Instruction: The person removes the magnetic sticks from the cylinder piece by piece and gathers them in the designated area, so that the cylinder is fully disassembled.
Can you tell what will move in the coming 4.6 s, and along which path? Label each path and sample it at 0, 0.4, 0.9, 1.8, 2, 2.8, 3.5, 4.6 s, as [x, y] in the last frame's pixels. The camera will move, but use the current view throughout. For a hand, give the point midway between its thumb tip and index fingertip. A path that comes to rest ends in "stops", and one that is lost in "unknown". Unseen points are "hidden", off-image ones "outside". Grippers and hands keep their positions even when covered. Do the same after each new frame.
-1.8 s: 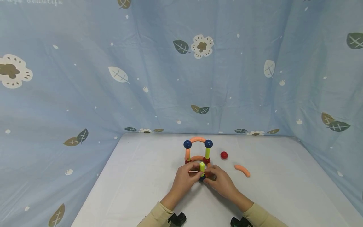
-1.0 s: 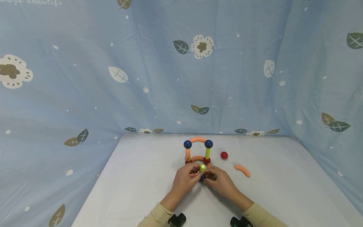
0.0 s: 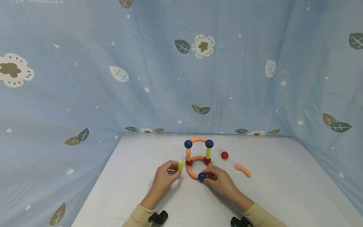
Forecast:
lime green straight magnetic stick: [180, 166] [169, 162] [164, 161] [162, 167] stops
left hand: [179, 171] [168, 167] [161, 165] [162, 169] [162, 168] [168, 164] [184, 168] [186, 171]

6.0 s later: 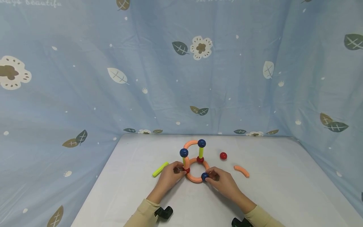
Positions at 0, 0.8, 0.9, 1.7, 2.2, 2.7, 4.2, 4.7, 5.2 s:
orange curved magnetic stick: [187, 163] [192, 169] [193, 169] [197, 170] stops
orange curved magnetic stick: [190, 143] [184, 149] [183, 150] [183, 154] [183, 154] [184, 150] stops
dark blue magnetic ball: [184, 153] [186, 160] [187, 162] [191, 165] stops
lime green straight magnetic stick: [184, 162] [188, 170] [188, 171] [192, 173] stops
left hand: [184, 171] [186, 179] [187, 180] [189, 182] [189, 182] [185, 178] [186, 164] [191, 167] [192, 167]
right hand: [205, 178] [207, 171] [207, 170] [206, 168] [206, 168] [208, 168] [198, 170] [194, 169] [194, 168]

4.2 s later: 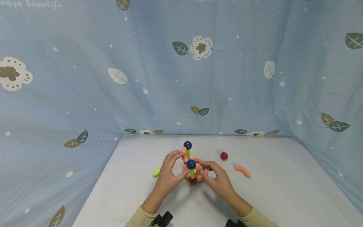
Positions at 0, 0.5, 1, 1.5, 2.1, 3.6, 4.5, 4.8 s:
orange curved magnetic stick: [198, 170] [198, 169] [198, 168] [199, 167] [213, 171] [230, 171] stops
right hand: [198, 170] [195, 169] [195, 168] [196, 168] [210, 172] [228, 172] [228, 171] [227, 169]

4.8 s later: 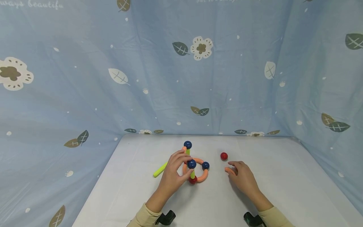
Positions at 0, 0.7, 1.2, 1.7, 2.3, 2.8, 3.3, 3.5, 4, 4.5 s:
left hand: [192, 166] [187, 162] [179, 156] [179, 155] [183, 155] [184, 155] [185, 155] [183, 154] [181, 157] [178, 159]
right hand: [227, 169] [220, 170] [211, 169] [198, 167] [189, 167] stops

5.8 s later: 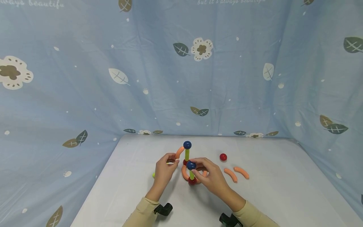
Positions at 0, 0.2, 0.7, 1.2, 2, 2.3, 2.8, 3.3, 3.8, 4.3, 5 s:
dark blue magnetic ball: [191, 166] [191, 166] [192, 166] [193, 164] [194, 163] [194, 163] [196, 162] [207, 157] [212, 152] stops
left hand: [177, 160] [176, 161] [175, 166] [182, 170] [192, 172] stops
right hand: [190, 168] [190, 168] [190, 168] [192, 166] [192, 166] [192, 165] [194, 163] [206, 158] [211, 153] stops

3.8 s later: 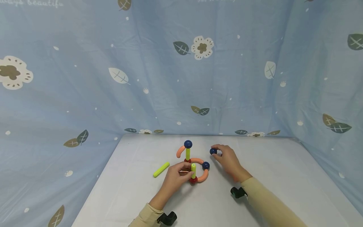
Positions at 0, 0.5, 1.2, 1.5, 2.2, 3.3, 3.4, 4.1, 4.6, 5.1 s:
left hand: [193, 172] [193, 171] [193, 172] [192, 172] [193, 171] [189, 176] [189, 176] [191, 180] stops
right hand: [212, 152] [212, 154] [213, 153] [214, 153] [211, 159] [202, 173] [200, 173] [192, 175] stops

